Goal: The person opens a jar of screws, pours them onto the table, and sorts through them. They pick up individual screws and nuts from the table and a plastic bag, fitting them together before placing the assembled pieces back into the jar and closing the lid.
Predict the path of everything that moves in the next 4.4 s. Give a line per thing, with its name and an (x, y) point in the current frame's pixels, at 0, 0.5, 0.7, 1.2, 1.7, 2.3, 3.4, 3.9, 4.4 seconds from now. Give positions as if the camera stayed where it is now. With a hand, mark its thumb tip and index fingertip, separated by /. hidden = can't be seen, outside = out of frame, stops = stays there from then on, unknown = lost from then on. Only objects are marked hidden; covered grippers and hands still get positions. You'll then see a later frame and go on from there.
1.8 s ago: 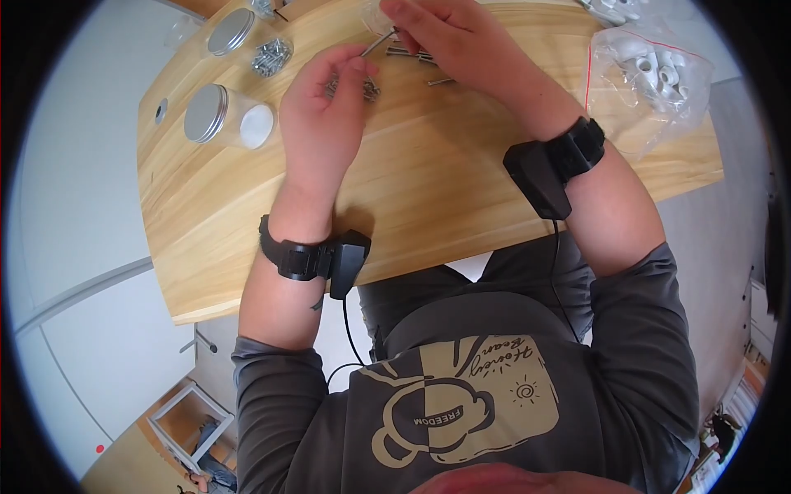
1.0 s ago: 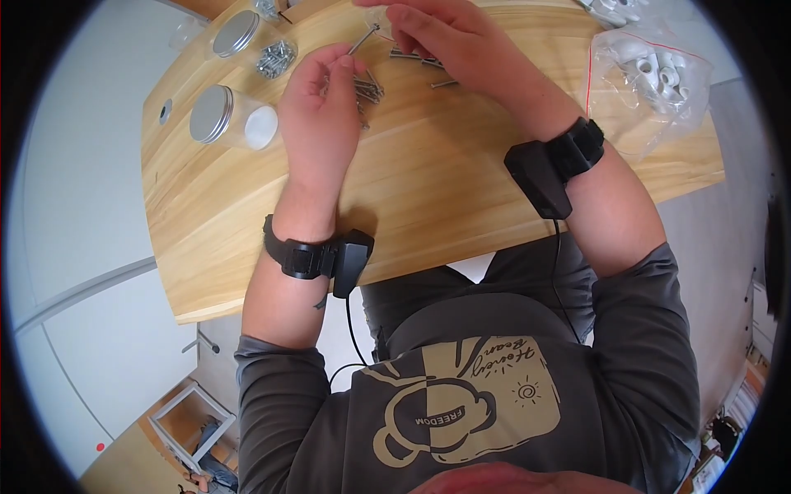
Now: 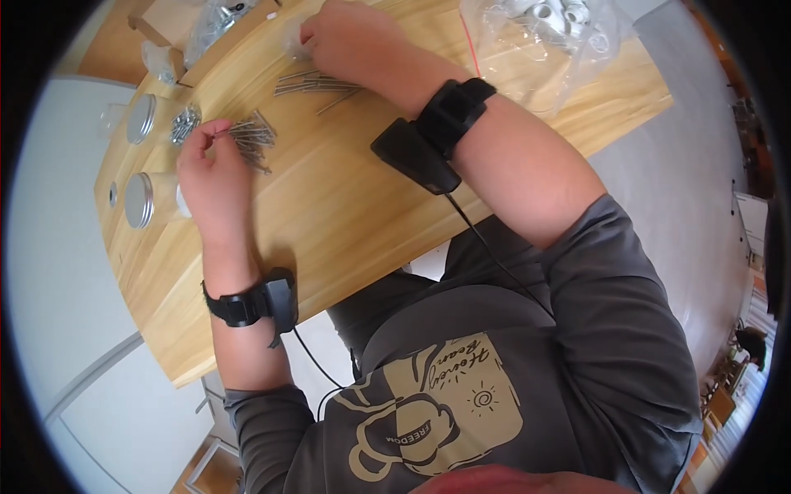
long metal screw: (335, 103) hidden hidden hidden (317, 109) (282, 107) (237, 92) stops
left hand: (221, 133)/(225, 126) (291, 142)/(304, 121) (292, 148)/(309, 129) (284, 150)/(294, 133) (301, 134)/(299, 125) (260, 124)/(256, 115) (214, 119)/(210, 114) stops
right hand: (318, 38)/(315, 40) (310, 55)/(314, 52) (303, 68)/(310, 61) (303, 72)/(311, 65) (305, 31)/(311, 35) (300, 43)/(307, 43) (260, 64)/(261, 58) (259, 80)/(256, 75) (255, 73)/(254, 70)

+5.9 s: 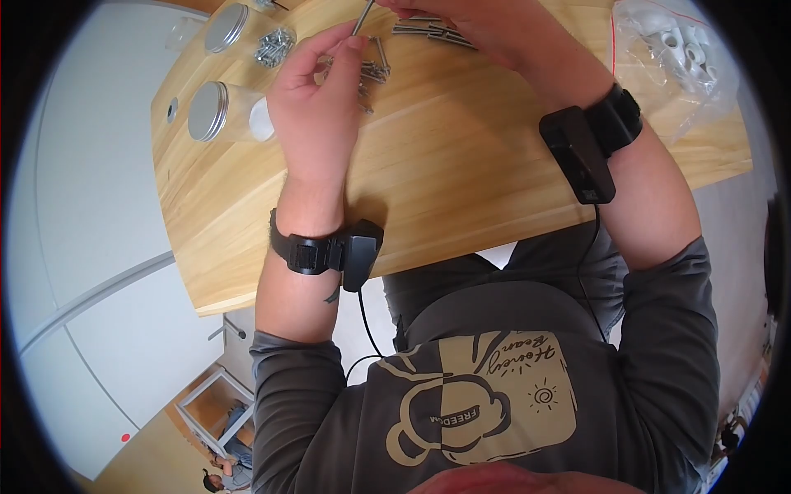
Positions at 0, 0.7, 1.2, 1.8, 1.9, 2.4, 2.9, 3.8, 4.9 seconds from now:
long metal screw: (363, 17) (373, 20) (368, 17) (357, 18) (358, 20) (362, 42) hidden hidden hidden
small clear plastic bag of nuts: hidden hidden hidden hidden hidden (423, 11) (421, 7) outside outside
left hand: (354, 42)/(353, 26) (358, 45)/(359, 32) (350, 40)/(355, 29) (339, 38)/(345, 28) (339, 38)/(346, 29) (338, 51)/(345, 47) (343, 64)/(345, 63) (331, 48)/(334, 46) (388, 37)/(380, 31)
right hand: outside outside/(415, 16) outside/(412, 18) outside/(405, 8) outside/(418, 12) outside (442, 0)/outside outside outside

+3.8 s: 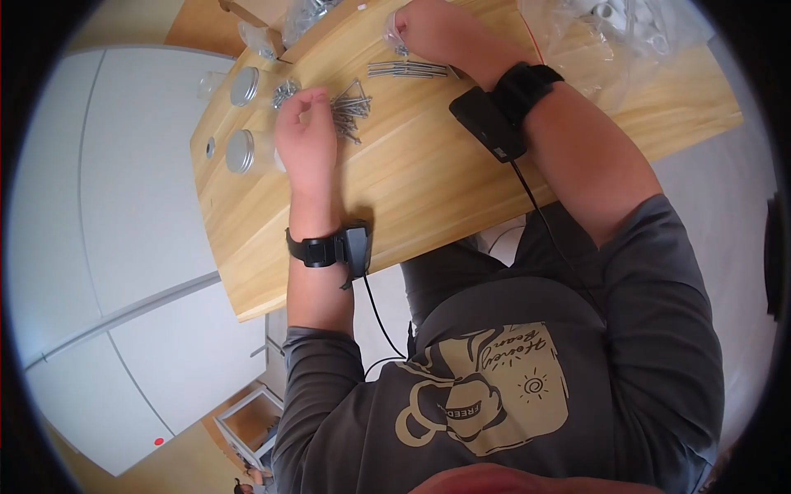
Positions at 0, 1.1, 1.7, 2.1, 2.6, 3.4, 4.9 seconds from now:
long metal screw: hidden (411, 99) (428, 106) (427, 96) (351, 52) (338, 50) (347, 47)
small clear plastic bag of nuts: (394, 31) (378, 39) (395, 34) (397, 35) (388, 27) (379, 31) (365, 51)
left hand: (320, 96)/(323, 93) (361, 80)/(355, 75) (391, 111)/(396, 104) (384, 103)/(387, 96) (331, 76)/(330, 71) (320, 77)/(324, 76) (319, 73)/(320, 69)
right hand: (403, 32)/(407, 31) (393, 27)/(411, 29) (392, 33)/(401, 32) (402, 31)/(410, 31) (393, 29)/(401, 30) (377, 16)/(384, 18) (345, 52)/(339, 44)

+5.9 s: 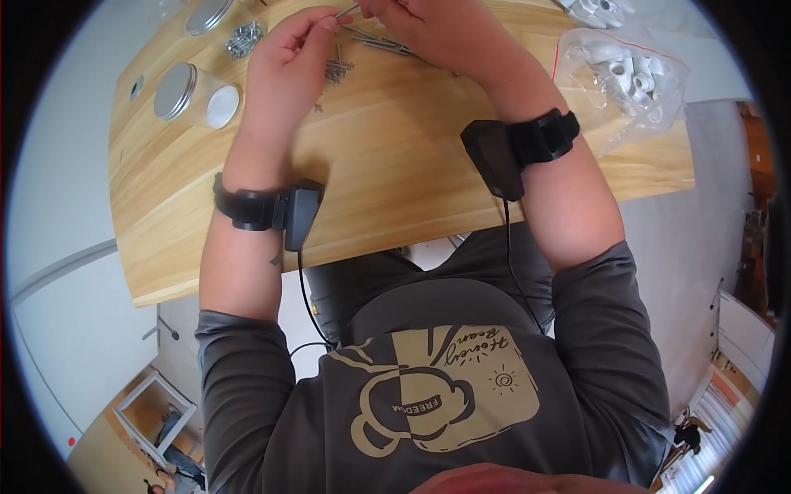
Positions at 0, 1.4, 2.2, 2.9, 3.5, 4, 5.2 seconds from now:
long metal screw: (347, 11) (350, 11) (330, 4) hidden hidden hidden hidden
small clear plastic bag of nuts: (383, 13) (383, 13) (383, 13) (402, 9) (415, 12) (410, 23) (412, 14)
left hand: (326, 25)/(338, 17) (328, 26)/(338, 27) (312, 16)/(326, 13) (309, 36)/(302, 45) (341, 50)/(344, 34) (354, 62)/(363, 49) (347, 41)/(348, 34)
right hand: (370, 3)/(383, 8) outside/(381, 19) outside/(363, 3) (411, 13)/(400, 7) (410, 17)/(410, 8) (408, 15)/(411, 10) (417, 19)/(420, 19)

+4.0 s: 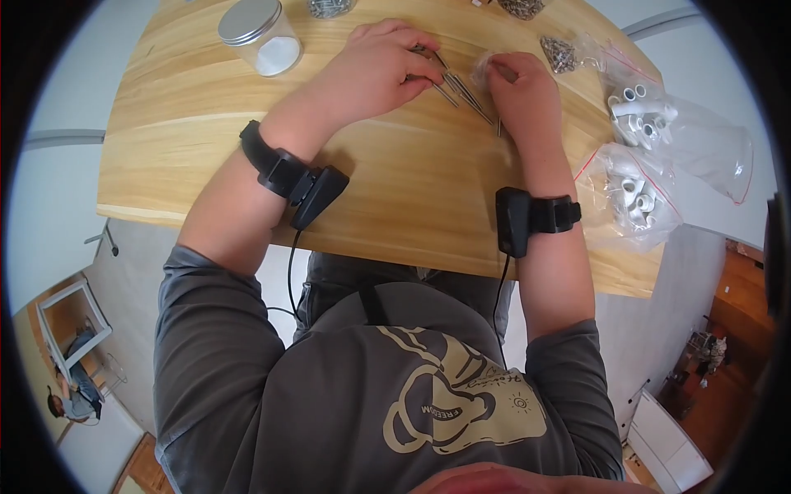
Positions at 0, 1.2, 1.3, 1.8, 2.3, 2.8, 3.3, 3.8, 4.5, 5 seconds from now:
long metal screw: hidden (452, 72) (453, 68) (454, 65) (446, 37) (443, 32) (445, 34) (446, 38) (447, 37) (455, 41)
small clear plastic bag of nuts: (484, 70) (490, 64) (491, 64) (502, 61) (507, 61) (510, 52) (514, 49) (516, 46) (504, 57) (477, 69)
left hand: (424, 83)/(438, 75) (432, 63)/(435, 56) (433, 60)/(437, 54) (432, 58)/(436, 49) (422, 38)/(420, 28) (420, 32)/(417, 22) (421, 38)/(421, 29) (423, 38)/(423, 28) (422, 37)/(423, 31) (428, 33)/(427, 28)
right hand: (490, 65)/(492, 60) (495, 73)/(495, 72) (495, 72)/(495, 70) (498, 70)/(505, 66) (510, 66)/(514, 66) (514, 60)/(516, 57) (514, 55)/(518, 53) (520, 52)/(523, 41) (519, 50)/(521, 44) (491, 53)/(489, 41)

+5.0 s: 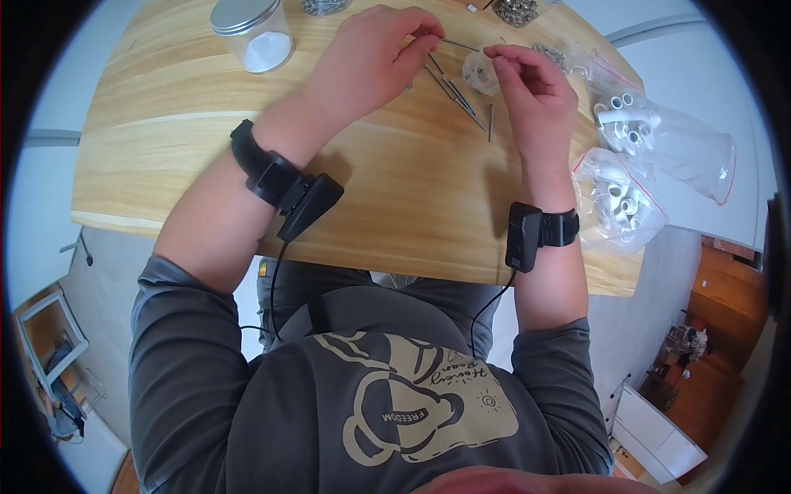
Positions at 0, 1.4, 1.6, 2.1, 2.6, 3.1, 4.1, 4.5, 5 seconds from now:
long metal screw: (461, 46) (461, 61) (465, 62) (467, 52) (464, 40) (460, 45) hidden hidden hidden
small clear plastic bag of nuts: (481, 73) (481, 73) (481, 73) (481, 73) (481, 73) (481, 73) (490, 74) (494, 75) (497, 73)
left hand: (436, 36)/(434, 31) (441, 59)/(462, 53) (443, 59)/(464, 52) (439, 55)/(447, 50) (433, 48)/(441, 42) (432, 41)/(438, 34) (422, 56)/(422, 54) (430, 79)/(436, 70) (434, 85)/(442, 80)
right hand: (495, 60)/(494, 48) (487, 69)/(470, 59) (489, 67)/(472, 44) (500, 58)/(479, 54) (491, 73)/(484, 45) (495, 71)/(488, 59) (498, 78)/(494, 71) (497, 79)/(499, 76) (500, 77)/(502, 73)

